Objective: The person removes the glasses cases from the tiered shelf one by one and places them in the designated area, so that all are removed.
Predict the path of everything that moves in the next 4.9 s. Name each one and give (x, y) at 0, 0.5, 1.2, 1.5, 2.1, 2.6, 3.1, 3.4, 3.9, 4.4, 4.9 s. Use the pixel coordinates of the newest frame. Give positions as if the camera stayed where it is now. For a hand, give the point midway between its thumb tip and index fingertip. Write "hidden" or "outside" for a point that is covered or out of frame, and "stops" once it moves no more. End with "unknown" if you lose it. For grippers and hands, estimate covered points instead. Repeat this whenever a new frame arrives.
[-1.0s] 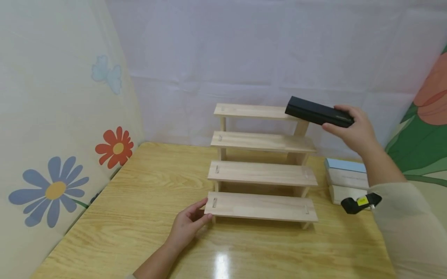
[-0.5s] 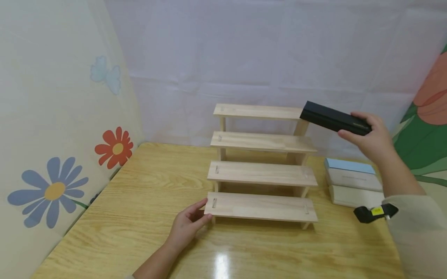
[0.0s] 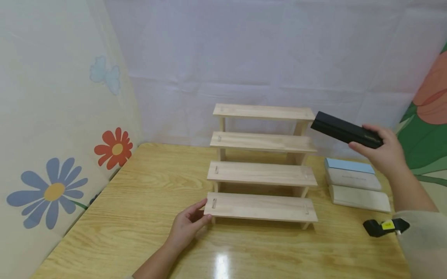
black glasses case: (346, 130) (356, 142) (360, 160) (363, 168) (365, 185) (364, 196) (365, 205) (366, 209) (367, 216) (367, 219) (366, 220)
right hand: (340, 133) (349, 144) (354, 163) (356, 171) (358, 189) (358, 198) (358, 205) (358, 208) (359, 215) (358, 218) (357, 219)

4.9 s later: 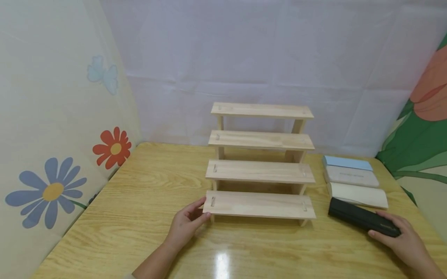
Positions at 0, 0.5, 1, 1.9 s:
right hand: (355, 215) (355, 216) (356, 215) (368, 211)

